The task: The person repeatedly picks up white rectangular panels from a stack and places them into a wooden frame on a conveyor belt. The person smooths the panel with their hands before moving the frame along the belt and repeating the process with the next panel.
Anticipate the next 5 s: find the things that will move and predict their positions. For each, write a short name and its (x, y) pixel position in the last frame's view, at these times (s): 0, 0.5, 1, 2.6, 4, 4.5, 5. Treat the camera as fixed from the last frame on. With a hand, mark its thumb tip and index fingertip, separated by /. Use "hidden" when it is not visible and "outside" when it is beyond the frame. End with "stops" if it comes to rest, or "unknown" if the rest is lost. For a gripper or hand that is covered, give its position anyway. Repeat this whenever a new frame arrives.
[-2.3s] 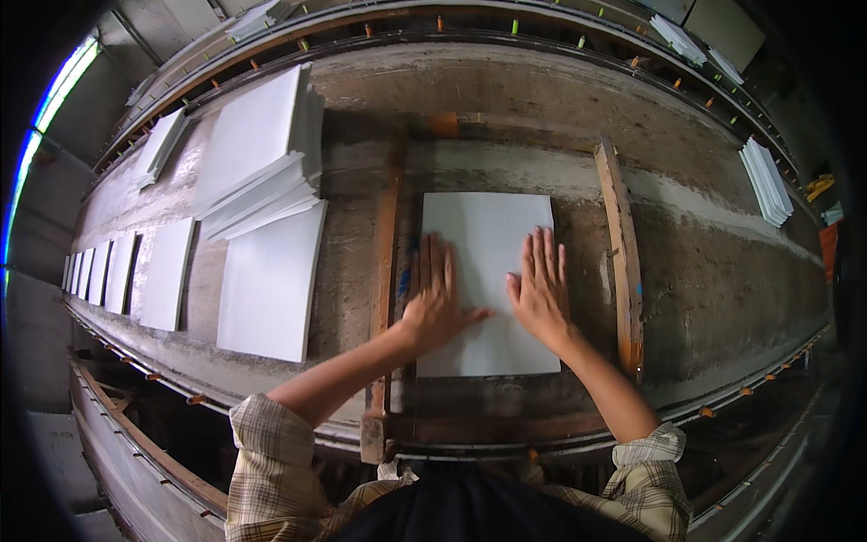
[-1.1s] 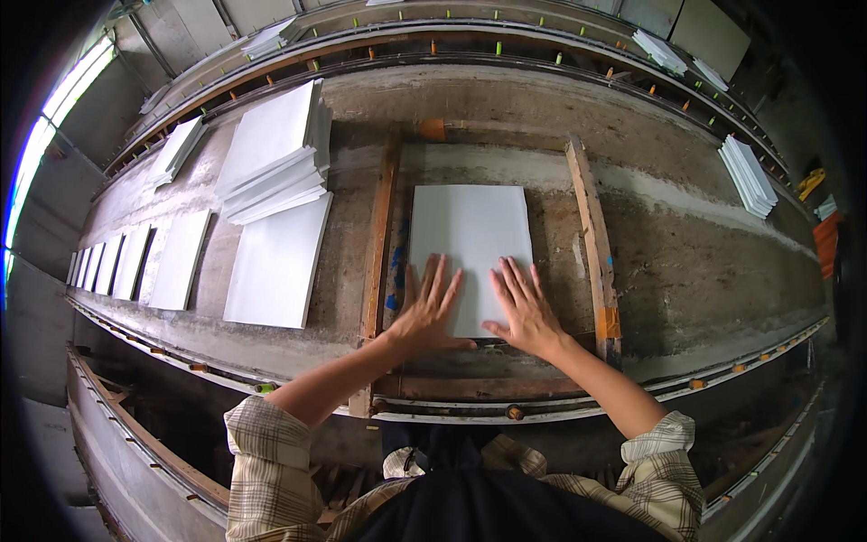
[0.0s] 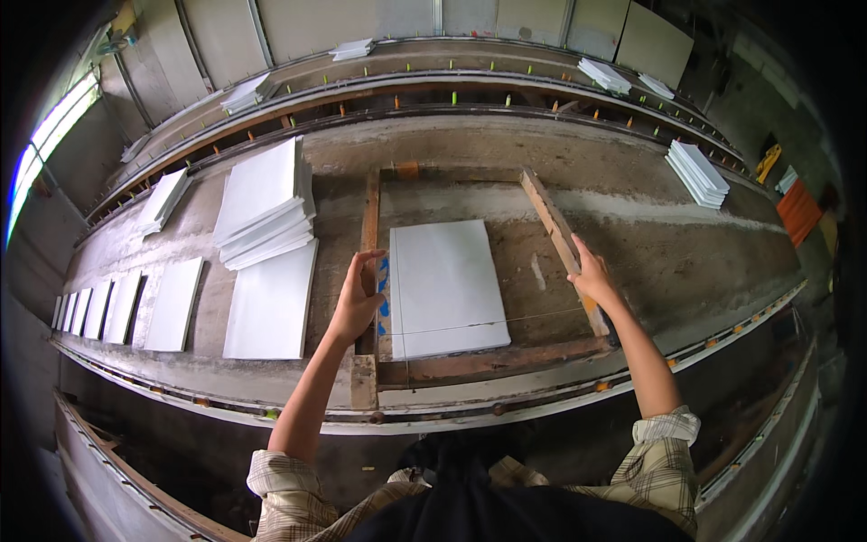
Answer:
wooden frame: (469, 264) (587, 258) (600, 265) (614, 265) stops
white rectangular panel: (259, 187) (259, 187) (259, 187) (259, 187) (391, 170) (614, 235) (601, 271)
left hand: (380, 299)/(383, 258) (518, 294)/(524, 268) (532, 307)/(536, 282) (227, 264)/(214, 251) (353, 207)/(345, 192) (563, 277)/(559, 252) (566, 292)/(562, 288)
right hand: (568, 280)/(574, 233) (648, 275)/(653, 243) (657, 294)/(660, 268) (322, 207)/(317, 196) (485, 200)/(490, 174) (644, 235)/(644, 217) (629, 268)/(626, 250)

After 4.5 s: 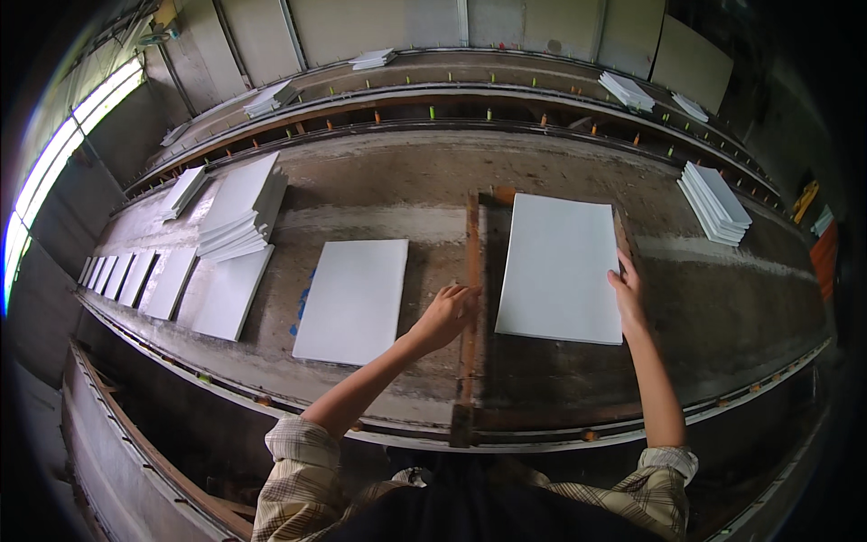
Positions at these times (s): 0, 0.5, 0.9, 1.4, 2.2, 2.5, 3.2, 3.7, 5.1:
white rectangular panel: (561, 268) (547, 309) stops
left hand: (476, 311)/(478, 283) (489, 327)/(486, 323) (490, 330)/(486, 329) (488, 332)/(483, 331) (488, 331)/(486, 329) (489, 332)/(487, 330) (537, 360)/(505, 317) (541, 270)/(520, 237) (504, 352)/(495, 301)
right hand: (605, 272)/(611, 250) (588, 309)/(591, 287) (588, 309)/(592, 288) (585, 312)/(592, 289) (580, 314)/(585, 294) (581, 314)/(585, 294) (566, 318)/(577, 291) (553, 273)/(552, 247) (602, 335)/(612, 303)

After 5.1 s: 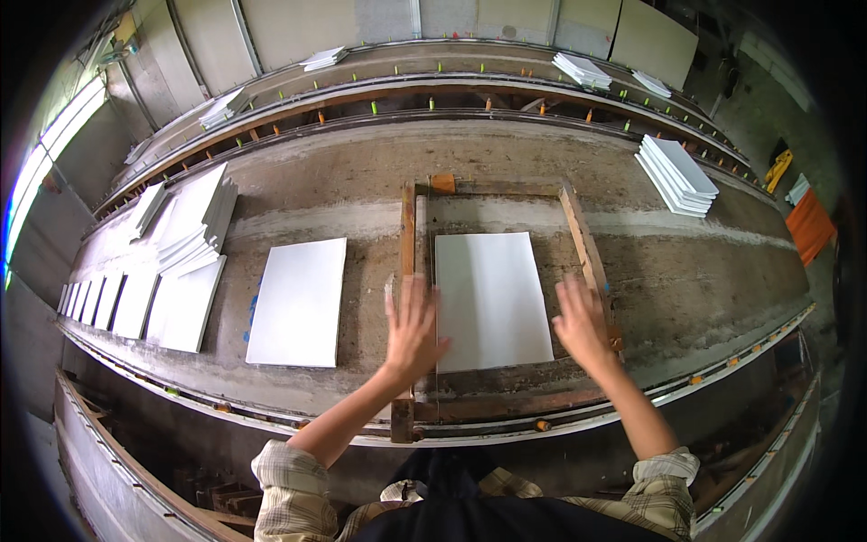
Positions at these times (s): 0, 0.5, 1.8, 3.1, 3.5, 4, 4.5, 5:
wooden frame: (499, 291) (512, 275) (647, 288) (631, 277) stops
left hand: (451, 343)/(437, 291) (416, 287)/(436, 243) (581, 320)/(594, 308) (299, 438)/(293, 424) (210, 386)/(204, 372) (168, 281)/(163, 272) (175, 244)/(177, 241) (181, 239)/(187, 237)
right hand: (557, 319)/(565, 285) (609, 304)/(619, 262) (699, 304)/(699, 288) (343, 387)/(331, 381) (287, 330)/(280, 332) (234, 223)/(231, 223) (228, 213)/(238, 198) (218, 219)/(228, 193)

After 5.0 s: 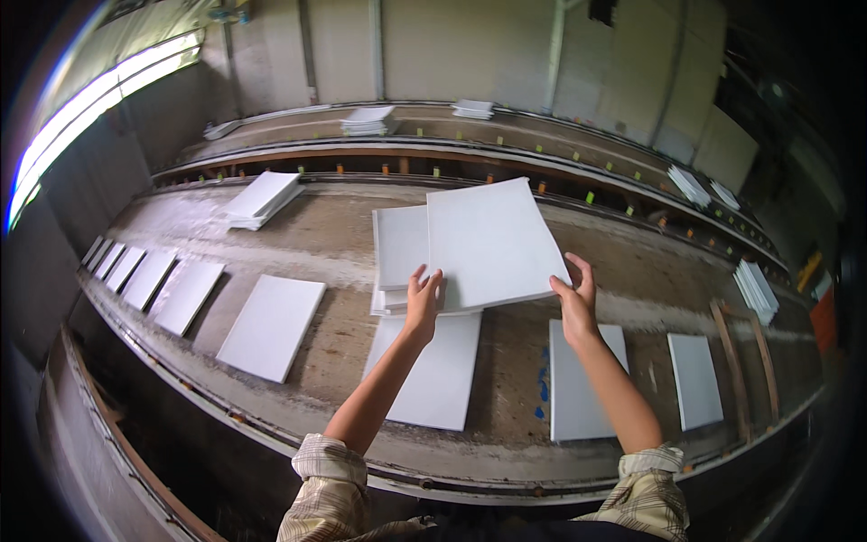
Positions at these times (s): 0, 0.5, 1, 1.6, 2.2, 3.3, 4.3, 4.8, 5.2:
white rectangular panel: (490, 247) (701, 376) (746, 411) (761, 383) (750, 359) (736, 374) (734, 374) (735, 375) (748, 373)
left hand: (435, 274)/(420, 270) (665, 384)/(658, 340) (718, 408)/(725, 374) (738, 389)/(737, 363) (733, 381)/(730, 363) (728, 384)/(725, 376) (727, 385)/(726, 377) (727, 387)/(721, 378) (734, 387)/(729, 366)
right hand: (548, 279)/(564, 254) (713, 396)/(719, 377) (748, 434)/(754, 420) (769, 398)/(772, 389) (764, 366)/(765, 358) (746, 372)/(745, 361) (741, 370)/(743, 362) (742, 373)/(745, 364) (741, 379)/(742, 363)

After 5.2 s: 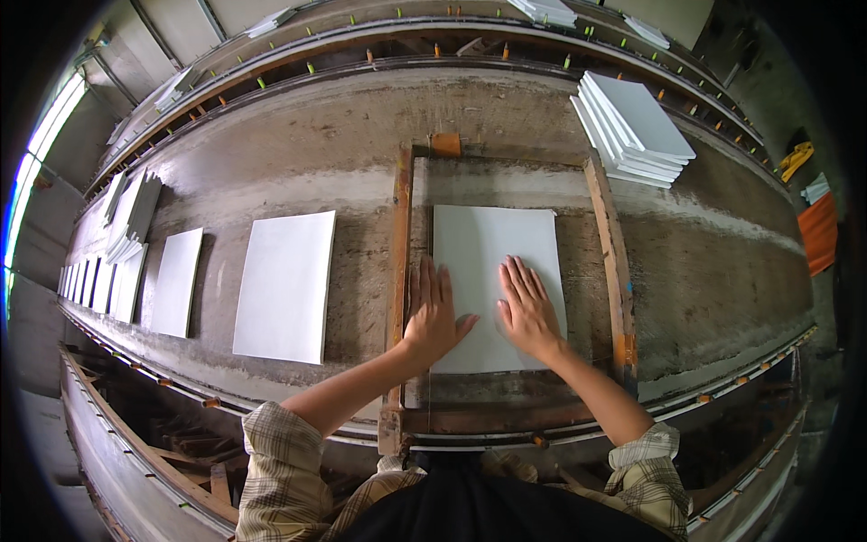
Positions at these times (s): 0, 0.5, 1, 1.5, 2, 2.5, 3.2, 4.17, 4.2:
left hand: (473, 311)/(446, 266) (481, 211)/(459, 185) (486, 300)/(466, 258) (501, 338)/(487, 283) (509, 243)/(475, 203) (498, 373)/(488, 298) (498, 253)/(456, 203) (411, 292)/(411, 242) (413, 289)/(415, 239)
right hand: (505, 297)/(507, 262) (491, 211)/(501, 188) (505, 291)/(524, 256) (502, 328)/(507, 286) (519, 232)/(531, 203) (504, 363)/(511, 309) (513, 247)/(528, 211) (615, 290)/(640, 270) (619, 290)/(643, 270)

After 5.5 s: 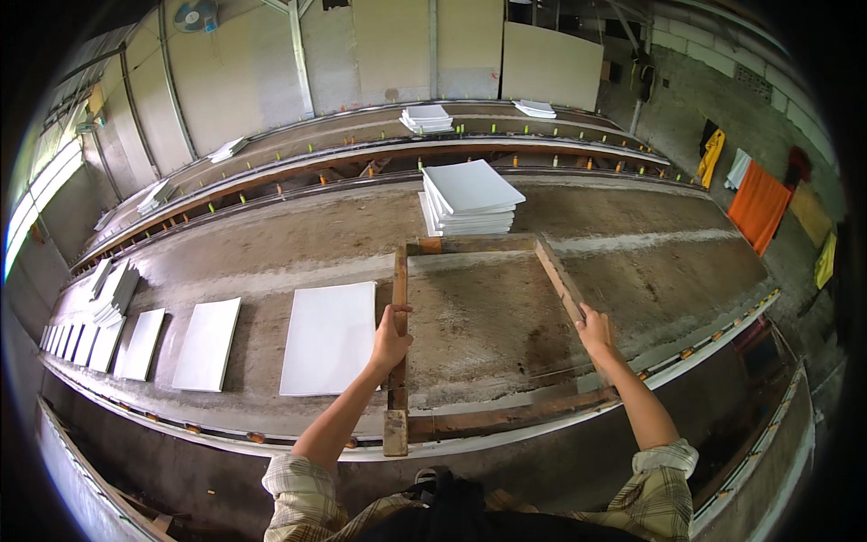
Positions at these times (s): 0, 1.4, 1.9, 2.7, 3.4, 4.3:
wooden frame: (488, 329) (635, 301) (632, 299) (634, 287) stops
stack of white panels: (470, 198) (470, 198) (470, 198) (470, 198) (466, 193) (427, 199)
left hand: (406, 337)/(404, 309) (583, 293)/(586, 274) (577, 301)/(581, 285) (402, 243)/(397, 241) (445, 220)/(428, 221) (428, 239)/(408, 232)
right hand: (579, 323)/(584, 304) (688, 315)/(691, 303) (681, 316)/(684, 303) (521, 208)/(529, 213) (511, 191)/(515, 208) (448, 205)/(444, 215)

